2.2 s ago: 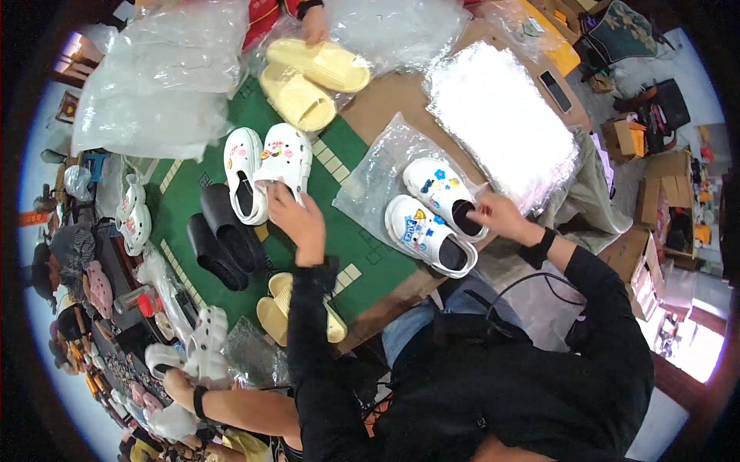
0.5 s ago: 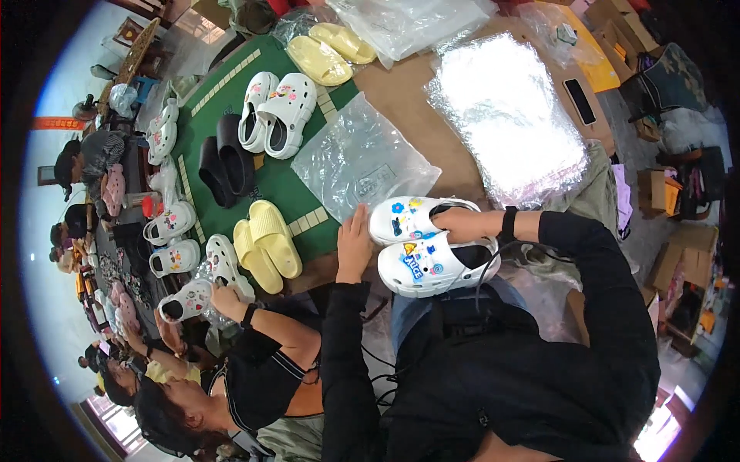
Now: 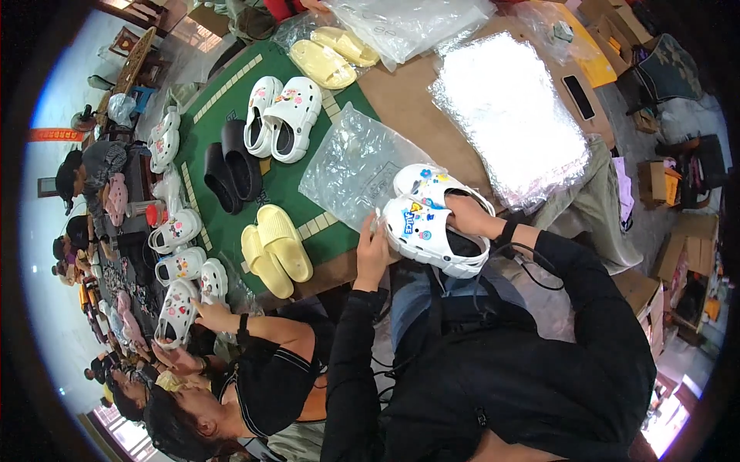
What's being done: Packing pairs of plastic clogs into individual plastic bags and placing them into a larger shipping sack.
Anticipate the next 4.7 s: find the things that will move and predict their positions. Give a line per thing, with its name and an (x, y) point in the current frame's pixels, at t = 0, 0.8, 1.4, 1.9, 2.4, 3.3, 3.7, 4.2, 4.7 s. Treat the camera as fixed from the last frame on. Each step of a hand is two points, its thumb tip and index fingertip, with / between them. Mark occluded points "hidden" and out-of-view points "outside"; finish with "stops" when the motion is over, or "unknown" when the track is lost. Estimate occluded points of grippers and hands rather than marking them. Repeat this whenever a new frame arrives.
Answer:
pair of white clogs with blue charms: (435, 219) (417, 212) (408, 206) (406, 201) (407, 202) (403, 204) (396, 203) (387, 191) (396, 193)
clear plastic bag: (362, 170) (356, 162) (347, 159) (339, 171) (339, 170) (334, 173) (339, 165) (342, 147) (341, 151)
left hand: (381, 234)/(382, 218) (375, 231)/(373, 228) (377, 240)/(372, 235) (400, 179)/(396, 174) (404, 169)/(403, 169) (402, 161)/(401, 163) (411, 174)/(411, 172) (425, 188)/(426, 172) (365, 223)/(357, 217)
right hand: (446, 218)/(445, 208) (428, 206)/(434, 198) (413, 218)/(416, 203) (416, 225)/(416, 208) (471, 182)/(477, 186) (441, 212)/(427, 180) (432, 214)/(423, 185) (434, 194)/(434, 176) (432, 254)/(423, 230)

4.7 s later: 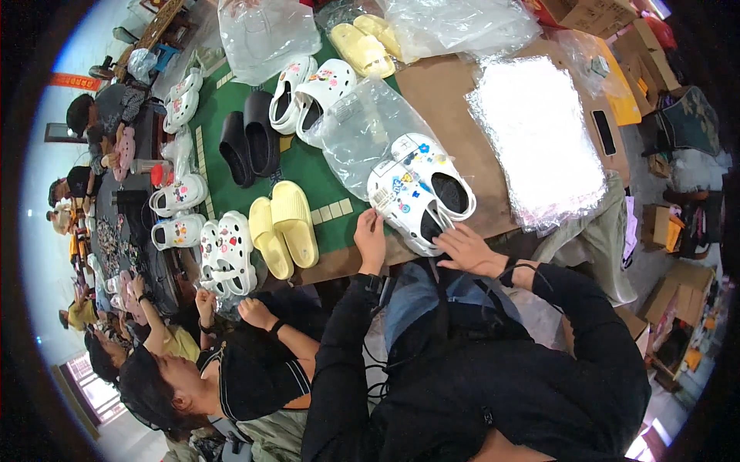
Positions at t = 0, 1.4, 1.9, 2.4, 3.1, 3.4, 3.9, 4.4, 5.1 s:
pair of white clogs with blue charms: (419, 193) (440, 178) (448, 174) (430, 169) (421, 177) (421, 176) (422, 176) (420, 180) (426, 181)
clear plastic bag: (370, 141) (413, 121) (405, 120) (375, 120) (374, 132) (374, 131) (373, 133) (371, 136) (374, 140)
left hand: (381, 217)/(374, 210) (393, 189)/(395, 193) (410, 188)/(404, 191) (410, 200)/(401, 202) (390, 198)/(385, 196) (390, 196)/(387, 195) (396, 196)/(391, 200) (397, 199)/(392, 193) (408, 194)/(404, 193)
right hand: (443, 259)/(440, 235) (438, 244)/(427, 238) (461, 241)/(448, 226) (458, 241)/(443, 224) (442, 251)/(425, 238) (439, 249)/(423, 236) (442, 249)/(424, 236) (438, 252)/(420, 239) (424, 189)/(420, 180)

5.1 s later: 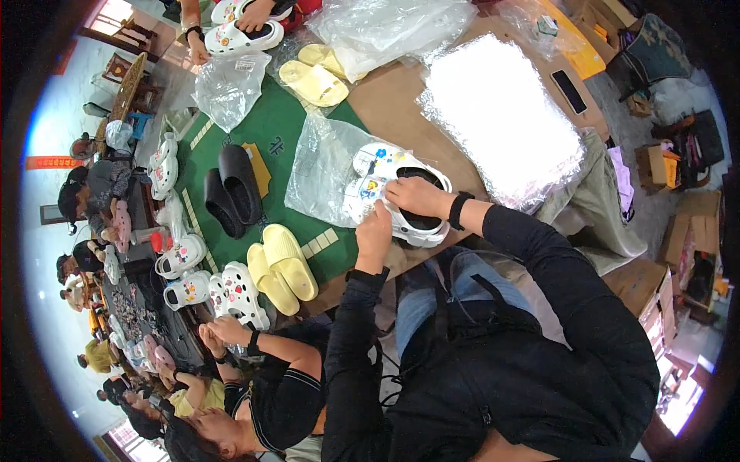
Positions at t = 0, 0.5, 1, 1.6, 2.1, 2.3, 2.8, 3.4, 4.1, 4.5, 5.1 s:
pair of white clogs with blue charms: (397, 194) (388, 195) (387, 185) (388, 194) (381, 188) (380, 190) (388, 198) (371, 203) (360, 182) (355, 179) (376, 164)
clear plastic bag: (338, 169) (324, 174) (340, 145) (344, 139) (330, 152) (336, 154) (341, 160) (331, 172) (348, 135) (338, 147) (358, 147)
left hand: (384, 211)/(379, 211) (384, 212)/(381, 210) (376, 210)/(360, 201) (360, 202)/(355, 198) (380, 218)/(375, 219) (382, 226)/(373, 216) (371, 219)/(369, 212) (393, 173)/(391, 172) (401, 202)/(399, 183) (406, 205)/(402, 186) (365, 205)/(354, 197)
right hand: (397, 202)/(390, 195) (390, 185)/(380, 179) (409, 165)/(405, 156) (407, 165)/(407, 158) (392, 153)/(390, 144) (383, 164)/(380, 161) (443, 188)/(445, 180) (413, 230)/(412, 187) (397, 231)/(393, 183) (399, 205)/(398, 174) (408, 230)/(400, 216)

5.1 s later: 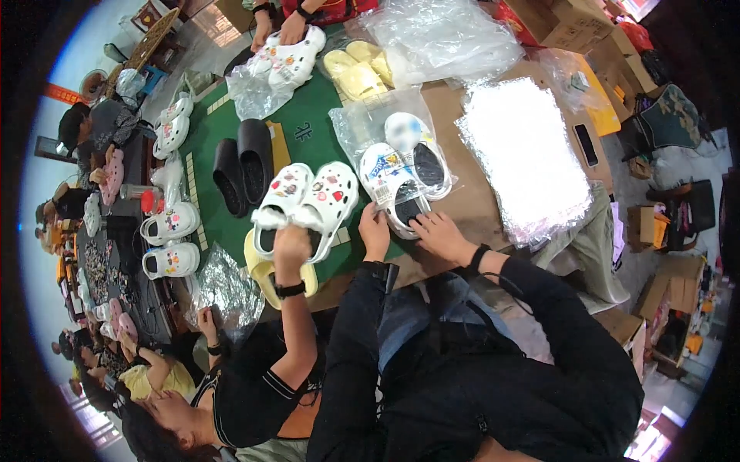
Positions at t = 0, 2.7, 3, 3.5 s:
pair of white clogs with blue charms: (405, 173) (564, 271) (632, 298) (573, 277)
clear plastic bag: (391, 152) (560, 265) (629, 289) (573, 277)
left hand: (384, 211)/(374, 202) (573, 333)/(572, 329) (548, 302)/(565, 280) (522, 304)/(520, 302)
right hand: (422, 244)/(419, 229) (555, 317)/(592, 291) (616, 319)/(638, 321) (570, 295)/(582, 264)

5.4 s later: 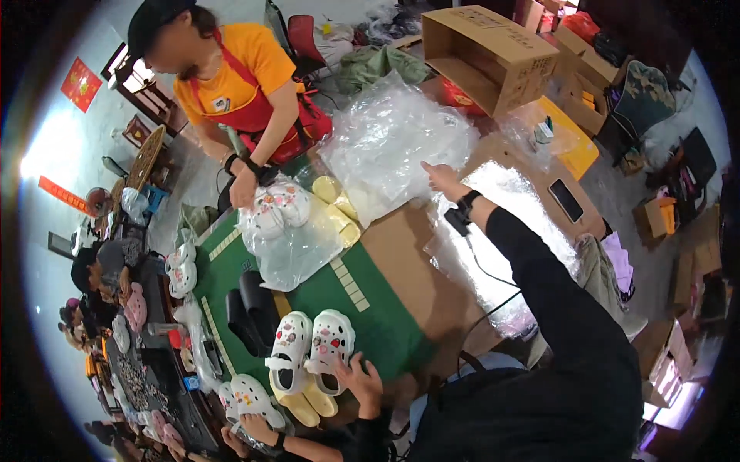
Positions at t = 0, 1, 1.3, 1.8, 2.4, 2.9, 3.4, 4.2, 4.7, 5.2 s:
clear plastic bag: (395, 144) (372, 177) (382, 282) (385, 326) (400, 314) (387, 325) (396, 326) (401, 321) (410, 312) (407, 313)
thin transparent plastic bag: hidden (323, 206) (303, 280) (331, 299) (389, 271) (389, 271) (389, 271) (389, 271) (450, 283) (422, 275)
left hand: (364, 365)/(355, 357) (383, 362)/(377, 354) (371, 335)/(365, 319) (350, 348)/(347, 334) (335, 286)/(329, 270) (389, 363)/(386, 339) (396, 375)/(394, 371) (393, 360)/(360, 358) (398, 355)/(389, 332) (425, 366)/(421, 351)
right hand: (420, 167)/(424, 176) (384, 196)/(377, 192) (421, 285)/(413, 278) (440, 301)/(446, 291) (456, 324)/(468, 314) (429, 347)/(430, 337) (485, 285)/(487, 268) (474, 298)/(467, 289) (474, 281)/(467, 269) (433, 254)/(438, 245)

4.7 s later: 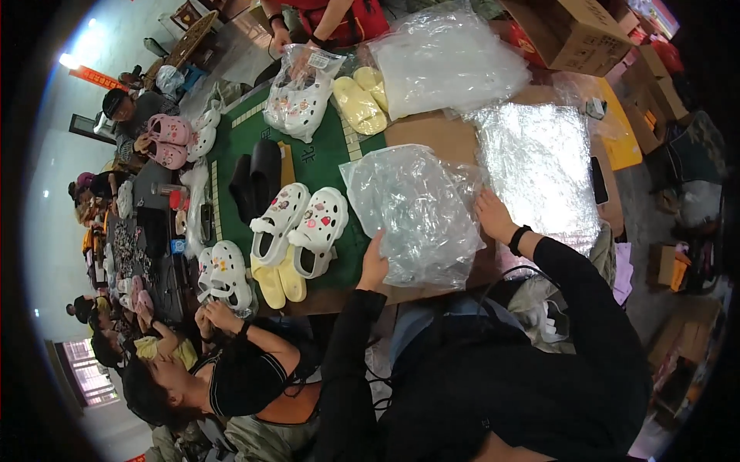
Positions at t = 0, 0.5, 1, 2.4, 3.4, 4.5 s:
pair of fur-lined white clogs: (298, 228) (298, 228) (298, 228) (330, 218) (427, 202) (449, 258)
clear plastic bag: (410, 214) (408, 215) (394, 215) (401, 214) (401, 214) (391, 202)
thin transparent plastic bag: (460, 191) (436, 174) (398, 153) (439, 157) stops
left hand: (383, 258)/(383, 231) (406, 281)/(408, 263) (394, 288)/(393, 264) (321, 238)/(316, 230) (426, 291)/(428, 276) (398, 245)/(391, 228)
right hand: (483, 214)/(481, 199) (452, 169)/(460, 163) (431, 142)/(431, 123) (398, 267)/(395, 255) (415, 228)/(423, 218) (477, 265)/(470, 251)

